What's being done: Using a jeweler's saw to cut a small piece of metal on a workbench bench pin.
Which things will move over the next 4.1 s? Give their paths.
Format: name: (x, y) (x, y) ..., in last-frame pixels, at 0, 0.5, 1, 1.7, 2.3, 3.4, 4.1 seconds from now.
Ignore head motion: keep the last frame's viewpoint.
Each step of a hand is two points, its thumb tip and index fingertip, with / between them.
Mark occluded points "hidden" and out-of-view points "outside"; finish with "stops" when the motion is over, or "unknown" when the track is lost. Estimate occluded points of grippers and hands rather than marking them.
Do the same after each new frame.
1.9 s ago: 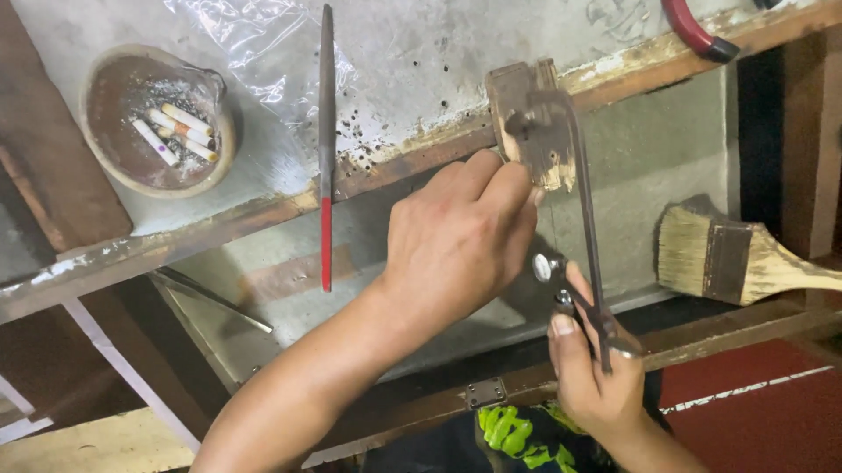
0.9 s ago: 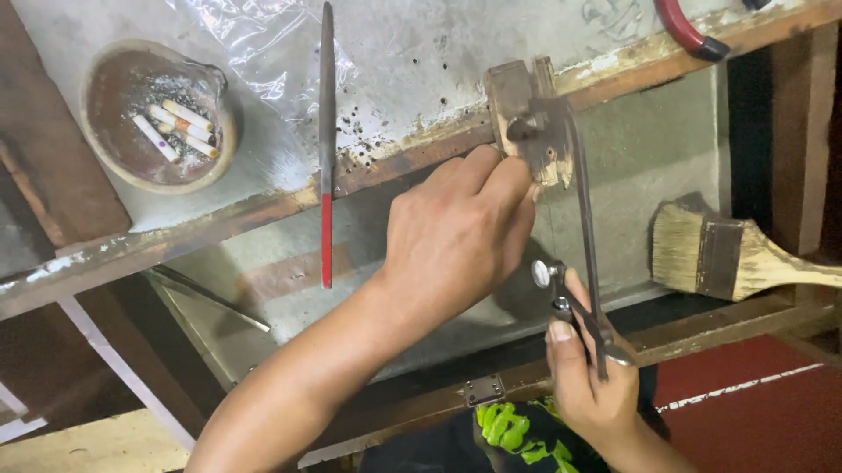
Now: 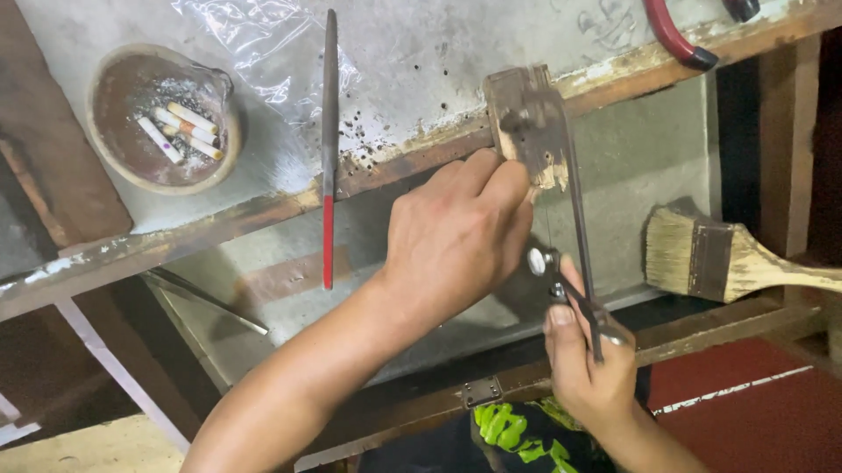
jeweler's saw with dark metal frame: (581, 229) (579, 194) (583, 192) (581, 226) (584, 195) (577, 228) (582, 228)
right hand: (561, 316)/(566, 265) (559, 295)/(565, 241) (560, 296)/(566, 241) (558, 314)/(564, 260) (559, 296)/(566, 242) (560, 308)/(573, 257) (560, 309)/(573, 256)

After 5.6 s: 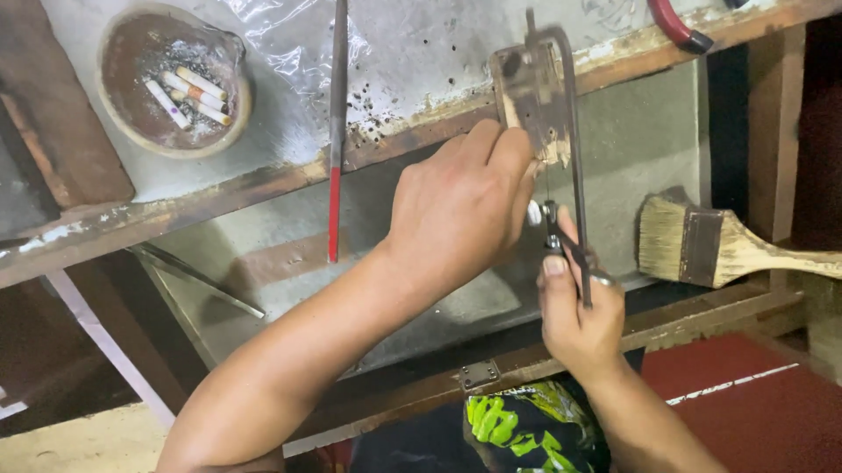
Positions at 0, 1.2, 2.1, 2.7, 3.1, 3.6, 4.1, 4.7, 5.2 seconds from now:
jeweler's saw with dark metal frame: (578, 176) (581, 213) (578, 167) (578, 205) (581, 201) (582, 193) (582, 147) (575, 166) (580, 175)
left hand: (528, 163)/(506, 173) (514, 186)/(553, 157) (526, 181)/(547, 161) (522, 183)/(548, 161) (524, 178)/(541, 165) (517, 176)/(539, 159) (534, 181)/(548, 159) (529, 179)/(544, 161) (520, 182)/(544, 161)
right hand: (556, 270)/(567, 219) (558, 292)/(566, 243) (554, 267)/(567, 214) (559, 286)/(571, 234) (557, 283)/(569, 232) (558, 279)/(568, 228) (557, 249)/(563, 200) (556, 264)/(564, 215) (561, 266)/(571, 214)

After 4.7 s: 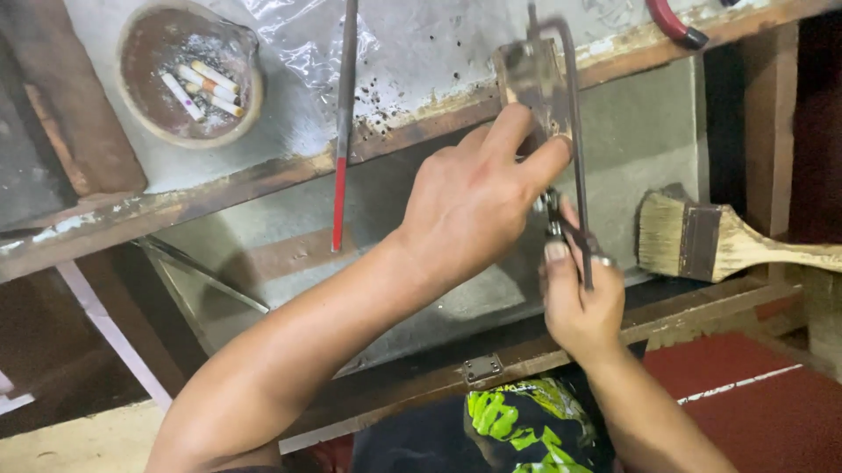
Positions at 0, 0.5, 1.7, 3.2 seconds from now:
jeweler's saw with dark metal frame: (578, 163) (583, 172) (587, 199) (721, 208)
left hand: (533, 173)/(549, 155) (525, 177)/(548, 156) (509, 167)/(531, 153) (520, 158)/(537, 152)
right hand: (559, 258)/(566, 211) (564, 260)/(573, 210) (561, 284)/(570, 233) (632, 302)/(650, 252)

